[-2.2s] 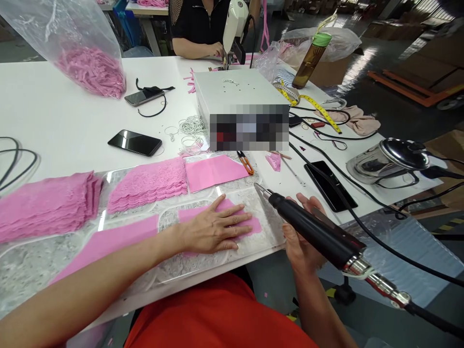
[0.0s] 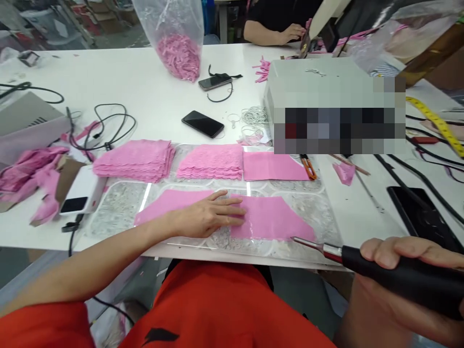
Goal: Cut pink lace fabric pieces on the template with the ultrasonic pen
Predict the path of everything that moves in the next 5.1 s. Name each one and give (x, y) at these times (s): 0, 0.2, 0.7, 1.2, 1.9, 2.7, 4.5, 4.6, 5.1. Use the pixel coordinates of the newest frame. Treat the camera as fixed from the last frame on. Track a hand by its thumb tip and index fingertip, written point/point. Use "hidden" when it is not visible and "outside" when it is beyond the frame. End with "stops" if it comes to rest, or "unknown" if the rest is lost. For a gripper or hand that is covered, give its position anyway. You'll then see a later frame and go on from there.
black ultrasonic cutting pen: (406, 274) (365, 264) (318, 258) (314, 261) (267, 252) (249, 248) (161, 243) (145, 241) (112, 237)
left hand: (222, 221)/(243, 226) (218, 222)/(241, 227) (220, 225)/(240, 229) (222, 225)/(242, 230) (184, 233)/(199, 225) (189, 247)/(202, 231) (135, 229)/(157, 220) stops
right hand: (460, 293)/(423, 264) (401, 280)/(367, 248) (313, 263)/(293, 237) (293, 258)/(281, 242) (263, 258)/(252, 236) (244, 253)/(237, 229) (158, 241)/(159, 221) (141, 240)/(143, 221) (107, 236)/(109, 222)

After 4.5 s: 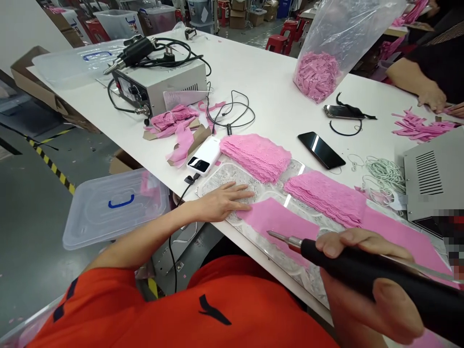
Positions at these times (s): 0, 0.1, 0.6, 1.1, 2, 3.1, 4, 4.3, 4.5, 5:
black ultrasonic cutting pen: (381, 280) (366, 267) (318, 236) (310, 231) (394, 225) (427, 232) outside outside outside outside
left hand: (229, 205)/(250, 210) (228, 205)/(251, 209) (230, 207)/(252, 211) (231, 207)/(253, 211) (257, 215)/(268, 214) (237, 215)/(249, 212) (311, 250)/(319, 240) (308, 251)/(317, 242) stops
right hand: (378, 277)/(363, 249) (354, 262)/(343, 238) (295, 226)/(291, 211) (287, 222)/(284, 213) (349, 204)/(349, 194) (381, 209)/(378, 201) outside outside (460, 266)/(458, 251) (445, 254)/(443, 248)

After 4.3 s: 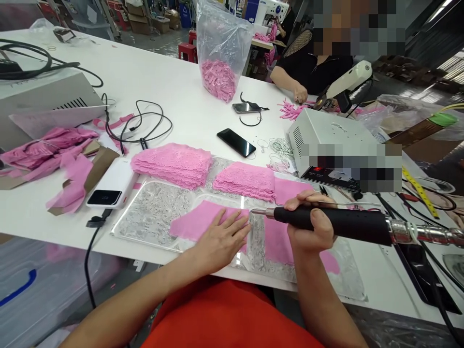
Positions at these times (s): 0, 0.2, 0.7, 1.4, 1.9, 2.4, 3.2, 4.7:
black ultrasonic cutting pen: (344, 222) (341, 221) (334, 217) (345, 230) (348, 231) (346, 234) (316, 213) (274, 197)
left hand: (244, 240)/(250, 228) (245, 240)/(251, 228) (246, 242)/(251, 229) (237, 265)/(245, 253) (236, 265)/(246, 253) (237, 267)/(245, 255) (186, 236)/(198, 225) (175, 246)/(183, 236)
right hand: (311, 212)/(308, 202) (308, 211)/(305, 202) (301, 206)/(299, 203) (312, 223)/(304, 213) (313, 225)/(306, 215) (311, 230)/(303, 221) (287, 204)/(285, 197) (252, 193)/(249, 188)

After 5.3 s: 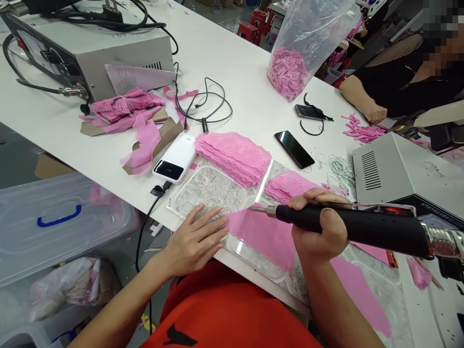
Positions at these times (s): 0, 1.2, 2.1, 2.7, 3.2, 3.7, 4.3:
black ultrasonic cutting pen: (362, 227) (335, 230) outside outside outside outside outside
left hand: (220, 241)/(230, 232) (214, 247)/(225, 237) (235, 247)/(253, 245) (321, 292)/(328, 278) (320, 294)/(327, 273) (322, 294)/(328, 273) (313, 303)/(323, 289)
right hand: (321, 210)/(318, 203) (300, 217)/(295, 209) (443, 254)/(427, 240) outside/(452, 275) (457, 283)/(450, 271) (452, 280)/(445, 269) outside

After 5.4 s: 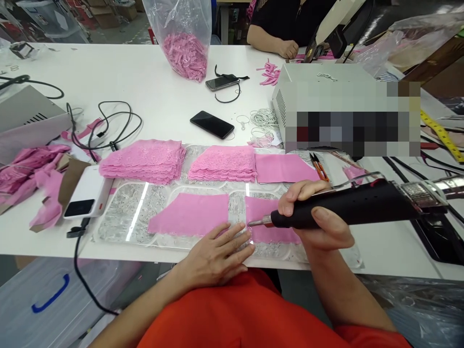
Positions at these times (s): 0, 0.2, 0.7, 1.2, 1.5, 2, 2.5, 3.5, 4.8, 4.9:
black ultrasonic cutting pen: (352, 206) (350, 208) (412, 211) (379, 209) (383, 206) (406, 212) (454, 222) outside outside outside
left hand: (245, 267)/(254, 248) (246, 266)/(254, 248) (246, 241)/(254, 227) (250, 230)/(257, 215) (250, 229)/(256, 214) (249, 228)/(256, 213) (250, 228)/(257, 213) (250, 227)/(257, 212) (251, 226)/(261, 212) (251, 226)/(261, 212)
right hand: (317, 212)/(303, 200) (312, 213)/(300, 202) (365, 200)/(354, 192) (334, 195)/(330, 188) (344, 194)/(339, 187) (367, 198)/(360, 191) (401, 201)/(396, 194) (415, 209)/(411, 199) (446, 230)/(437, 223) (455, 233)/(445, 225)

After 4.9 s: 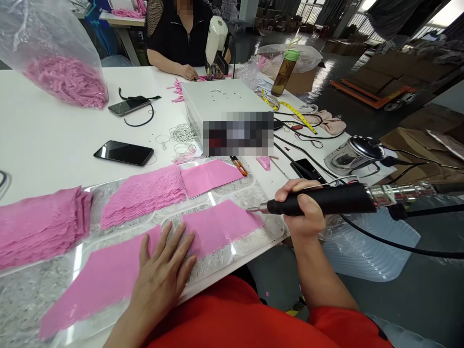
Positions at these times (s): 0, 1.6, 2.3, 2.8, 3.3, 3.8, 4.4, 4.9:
black ultrasonic cutting pen: (330, 201) hidden (281, 238) stops
pink lace fabric piece: (100, 279) (100, 279) (100, 279) (100, 279) (100, 279) (59, 254) (2, 219) outside
pink lace fabric piece: (218, 226) (219, 215) (133, 257) (125, 271) (112, 291) (114, 296) outside outside
left hand: (190, 254)/(197, 234) (260, 223)/(261, 223) (88, 272)/(76, 281) (62, 312)/(63, 316) (45, 335)/(58, 331) outside/(64, 330) outside outside

